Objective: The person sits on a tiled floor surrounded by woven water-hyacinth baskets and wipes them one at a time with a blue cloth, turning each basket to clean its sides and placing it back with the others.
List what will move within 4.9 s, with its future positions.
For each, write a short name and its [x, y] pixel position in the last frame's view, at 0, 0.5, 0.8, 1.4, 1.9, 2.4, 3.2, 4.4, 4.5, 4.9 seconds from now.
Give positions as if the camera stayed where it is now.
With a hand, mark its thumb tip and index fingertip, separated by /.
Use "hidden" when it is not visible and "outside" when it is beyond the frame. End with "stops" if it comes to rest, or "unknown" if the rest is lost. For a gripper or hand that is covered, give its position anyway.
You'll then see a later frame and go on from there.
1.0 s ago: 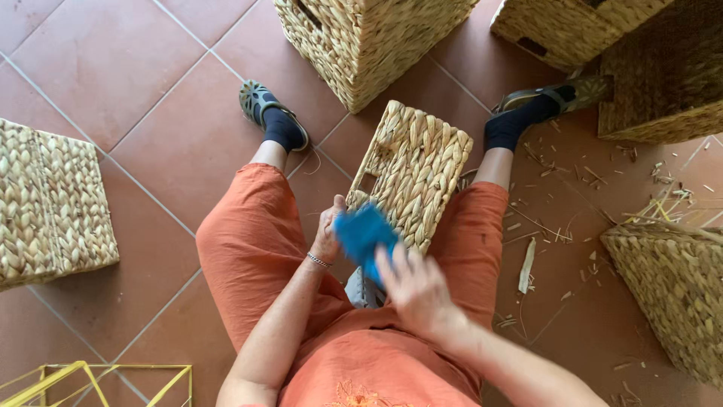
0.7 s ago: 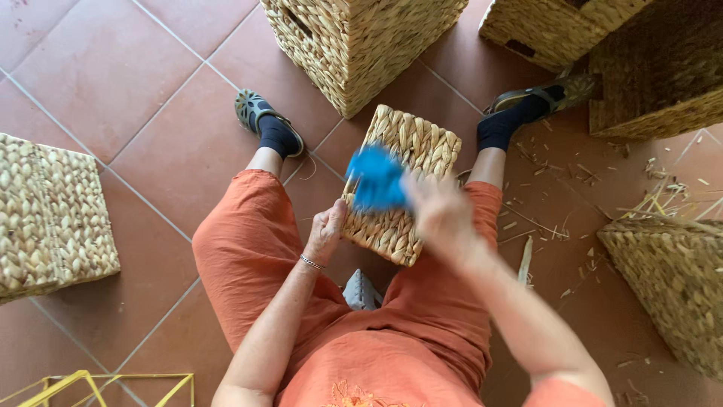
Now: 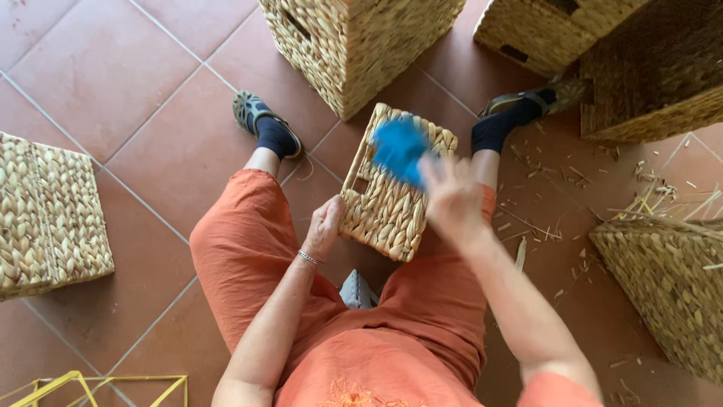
small woven basket: [396, 183] [397, 182] [395, 182] [398, 169] [392, 181] [395, 177] [391, 178] [394, 181] [389, 188] [382, 209]
blue cloth: [401, 150] [418, 161] [402, 163] [363, 229] [386, 128] [389, 133] [433, 96] [430, 186] [386, 196] [387, 177]
left hand: [338, 198]/[348, 208] [341, 201]/[350, 210] [341, 200]/[353, 201] [342, 193]/[356, 196] [340, 188]/[348, 201] [344, 186]/[356, 189] [340, 189]/[353, 197] [328, 206]/[331, 208] [316, 221]/[321, 222] [311, 239]/[320, 237]
right hand: [432, 185]/[423, 161] [439, 180]/[446, 153] [411, 200]/[432, 159] [404, 239]/[392, 223] [411, 158]/[412, 141] [427, 148]/[419, 135] [449, 126]/[456, 113] [434, 208]/[445, 185] [401, 231]/[410, 206] [412, 196]/[412, 183]

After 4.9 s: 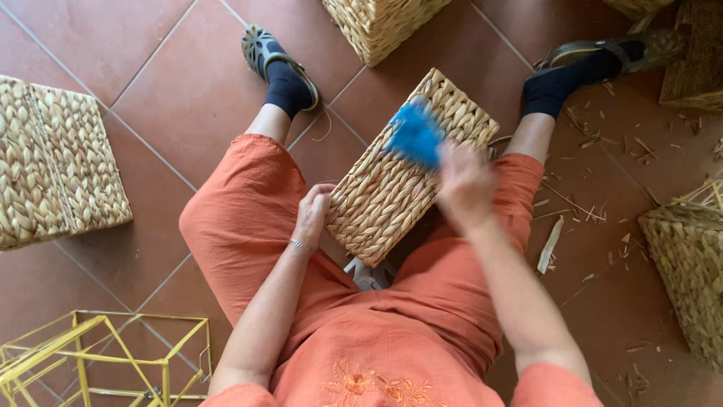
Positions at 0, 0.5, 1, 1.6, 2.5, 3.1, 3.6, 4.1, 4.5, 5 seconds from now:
small woven basket: [407, 167] [414, 162] [410, 171] [404, 170] [410, 164] [408, 177] [445, 135] [436, 152] [410, 165] [416, 160]
blue cloth: [416, 136] [342, 235] [401, 138] [466, 89] [369, 210] [515, 139] [541, 127] [377, 210] [451, 81] [457, 70]
left hand: [328, 196]/[337, 193] [337, 186]/[345, 199] [334, 176]/[346, 191] [341, 176]/[345, 187] [337, 165]/[339, 175] [409, 102]/[401, 115] [372, 159]/[380, 165] [356, 175]/[366, 171] [349, 163]/[356, 180] [355, 164]/[362, 176]
right hand: [443, 160]/[445, 145] [375, 250]/[365, 230] [424, 172]/[423, 157] [469, 130]/[480, 110] [404, 236]/[397, 215] [515, 145]/[525, 142] [534, 160]/[551, 142] [428, 228]/[413, 206] [457, 132]/[464, 112] [470, 118]/[477, 95]

